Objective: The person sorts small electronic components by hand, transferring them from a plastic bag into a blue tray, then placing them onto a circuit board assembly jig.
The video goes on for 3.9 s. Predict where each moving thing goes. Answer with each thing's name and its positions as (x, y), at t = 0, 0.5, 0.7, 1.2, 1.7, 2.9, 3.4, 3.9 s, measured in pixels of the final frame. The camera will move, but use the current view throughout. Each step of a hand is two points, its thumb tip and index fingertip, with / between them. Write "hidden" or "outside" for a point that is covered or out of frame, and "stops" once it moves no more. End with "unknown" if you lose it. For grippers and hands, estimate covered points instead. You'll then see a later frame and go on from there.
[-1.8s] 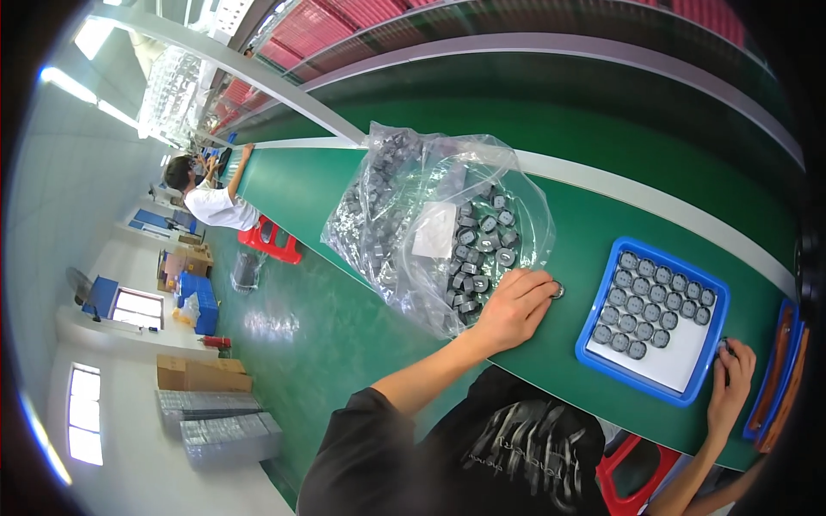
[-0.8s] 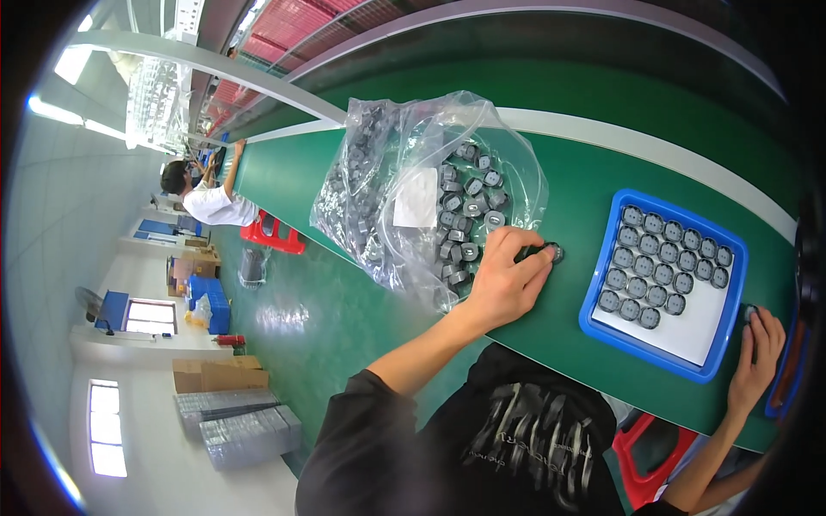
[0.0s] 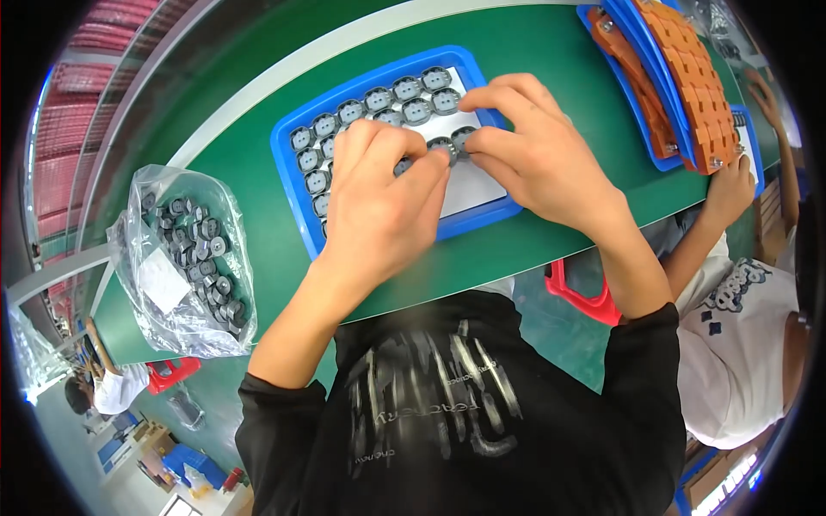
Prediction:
small gray component: (440, 150) hidden hidden hidden (418, 126) stops
small gray component: (466, 141) (452, 122) (447, 116) (436, 102) (446, 116) stops
small gray component: hidden hidden hidden hidden hidden (250, 228) (243, 237) (358, 206)
small gray component: hidden hidden hidden hidden (575, 129) (569, 139) (554, 137) (495, 148)
left hand: (433, 171)/(438, 159) (426, 146)/(423, 144) (440, 147)/(436, 143) (438, 142)/(438, 135) (243, 249)/(227, 232) (253, 237)/(245, 223) (244, 254)/(236, 236) (341, 226)/(340, 211)
right hand: (483, 152)/(482, 143) (481, 134)/(473, 122) (496, 132)/(488, 123) (497, 121)/(488, 107) (585, 138)/(577, 115) (572, 144)/(574, 129) (564, 155)/(558, 136) (520, 159)/(519, 145)

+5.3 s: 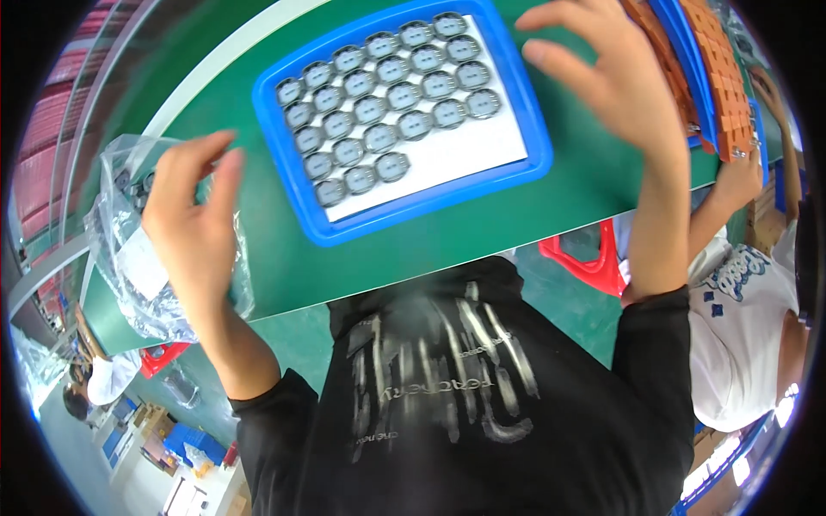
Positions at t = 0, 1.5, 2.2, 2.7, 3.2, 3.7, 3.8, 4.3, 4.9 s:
small gray component: hidden (239, 218) (446, 152) (416, 159) (443, 151) stops
small gray component: hidden hidden hidden hidden hidden hidden (205, 209) (288, 185) (482, 158)
left hand: (241, 157)/(231, 135) (238, 235)/(228, 218) (434, 172)/(446, 161) (425, 174)/(426, 162) (199, 230)/(182, 203) (242, 202)/(228, 187) (233, 206)/(221, 196) (228, 204)/(222, 195) (458, 180)/(476, 166)
right hand: (539, 52)/(539, 25) outside outside outside outside outside outside outside outside

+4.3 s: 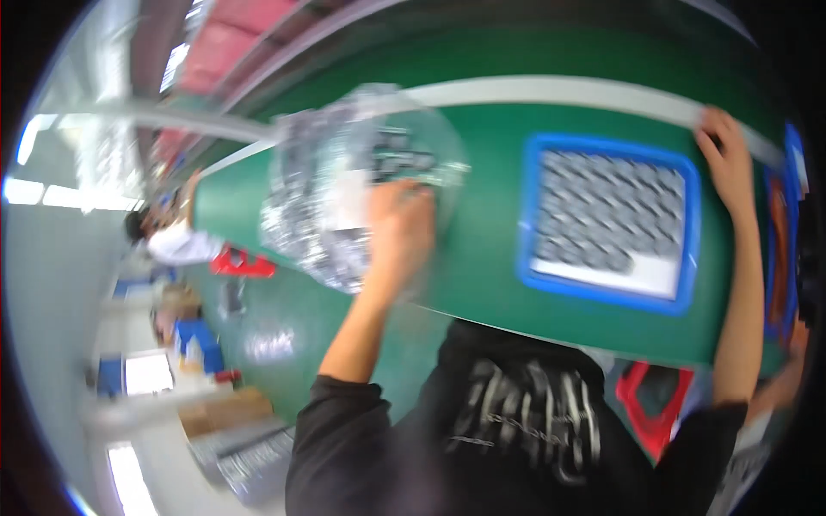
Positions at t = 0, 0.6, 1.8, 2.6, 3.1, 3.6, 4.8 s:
small gray component: (497, 223) (638, 274) (637, 256) stops
small gray component: hidden hidden (412, 183) (410, 184) (625, 269) (634, 249) (632, 256)
left hand: (421, 205)/(420, 195) (616, 282)/(632, 277) (410, 193)/(419, 176) (419, 196)/(420, 186) (626, 277)/(642, 271) (645, 262)/(653, 259) (502, 199)/(498, 201)
right hand: (697, 129)/(699, 124) (685, 118)/(684, 117) (688, 121)/(691, 119) (699, 126)/(702, 124) (683, 107)/(684, 106) (685, 106)/(683, 106) (680, 122)/(681, 119)

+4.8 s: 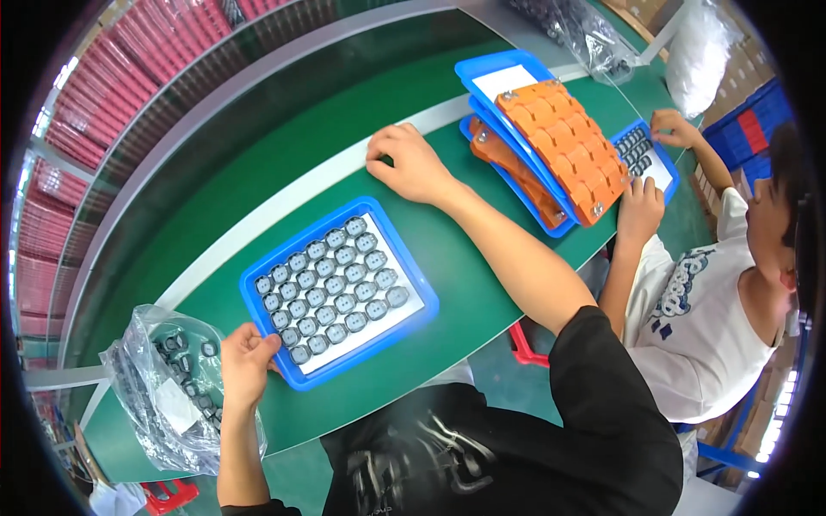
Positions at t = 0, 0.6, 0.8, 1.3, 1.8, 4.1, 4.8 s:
blue plastic tray with white liner: (338, 292) (274, 198) (265, 180) (178, 271) stops
orange assembly jig: (565, 146) (565, 146) (565, 146) (565, 146) (551, 170) (332, 301) (334, 299)
left hand: (274, 335)/(273, 338) (225, 237)/(224, 243) (219, 210)/(218, 216) (235, 140)/(233, 143) (534, 124)/(512, 109) (210, 351)/(194, 347) (320, 307)/(303, 282)
right hand: (371, 167)/(372, 162) (393, 186)/(395, 182) (392, 182)/(394, 179) (376, 180)/(379, 181) (365, 176)/(361, 168) (357, 232)/(346, 216) (347, 232)/(339, 216)

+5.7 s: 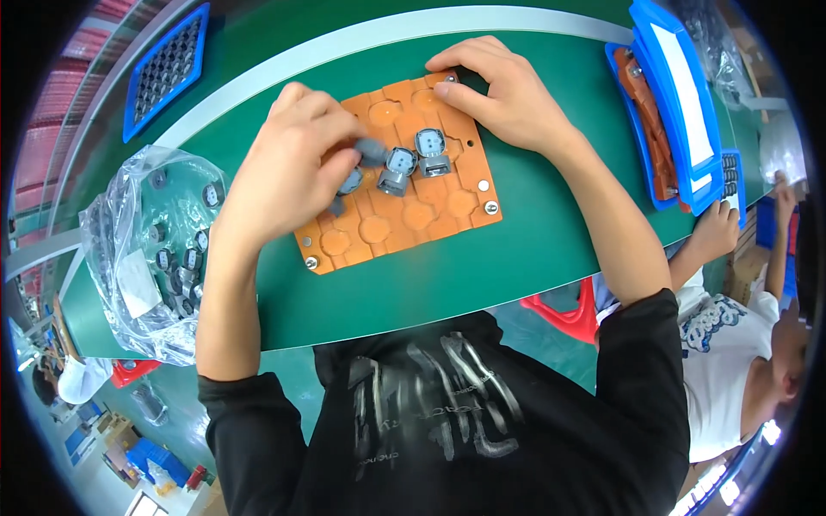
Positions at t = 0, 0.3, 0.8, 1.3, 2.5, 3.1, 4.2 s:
orange assembly jig: (388, 171) (384, 170) (386, 177) (395, 169) (417, 165) stops
small gray component: (369, 152) (309, 134) (312, 140) hidden hidden hidden hidden
small gray component: (348, 181) (348, 181) (348, 181) (348, 181) hidden (361, 106) (366, 118)
small gray component: (336, 205) (336, 205) (336, 205) (336, 205) hidden hidden (344, 123)
left hand: (344, 155)/(355, 138) (293, 144)/(291, 127) (303, 158)/(313, 123) (324, 173)/(326, 123) (341, 140)/(338, 117) (356, 121)/(353, 99) (339, 142)/(341, 114)

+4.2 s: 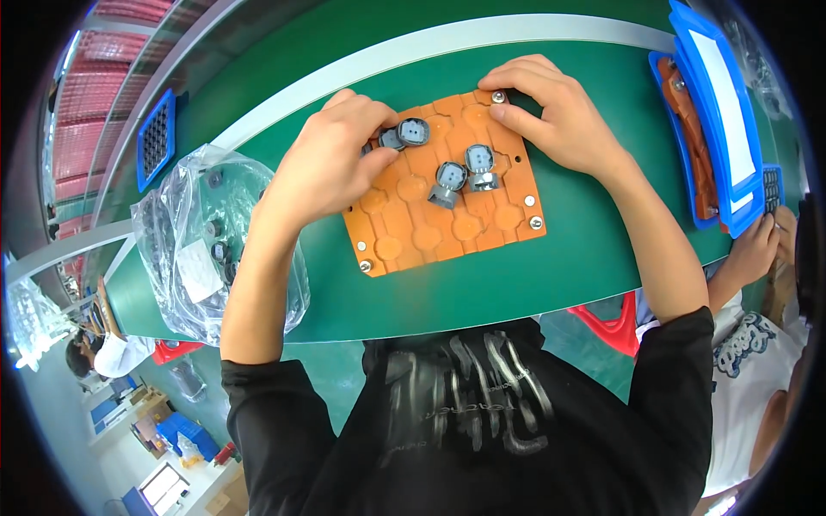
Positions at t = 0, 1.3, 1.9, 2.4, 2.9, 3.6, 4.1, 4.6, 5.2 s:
small gray component: (413, 132) (425, 112) (430, 120) (438, 123) hidden hidden (468, 110) (434, 121) (434, 121)
small gray component: (479, 157) (479, 157) (479, 157) (479, 157) (479, 157) (470, 114) (504, 112) (474, 110) (474, 110)
small gray component: (483, 181) (483, 181) (483, 181) (483, 181) (483, 181) (507, 131) (507, 128) (506, 124) (483, 167)
left hand: (388, 152)/(388, 126) (407, 129)/(431, 103) (418, 133)/(434, 105) (427, 138)/(436, 117) (445, 157)/(467, 136) (464, 127)/(469, 102) (460, 129)/(468, 97) (452, 195)/(436, 166) (437, 183)/(454, 154)

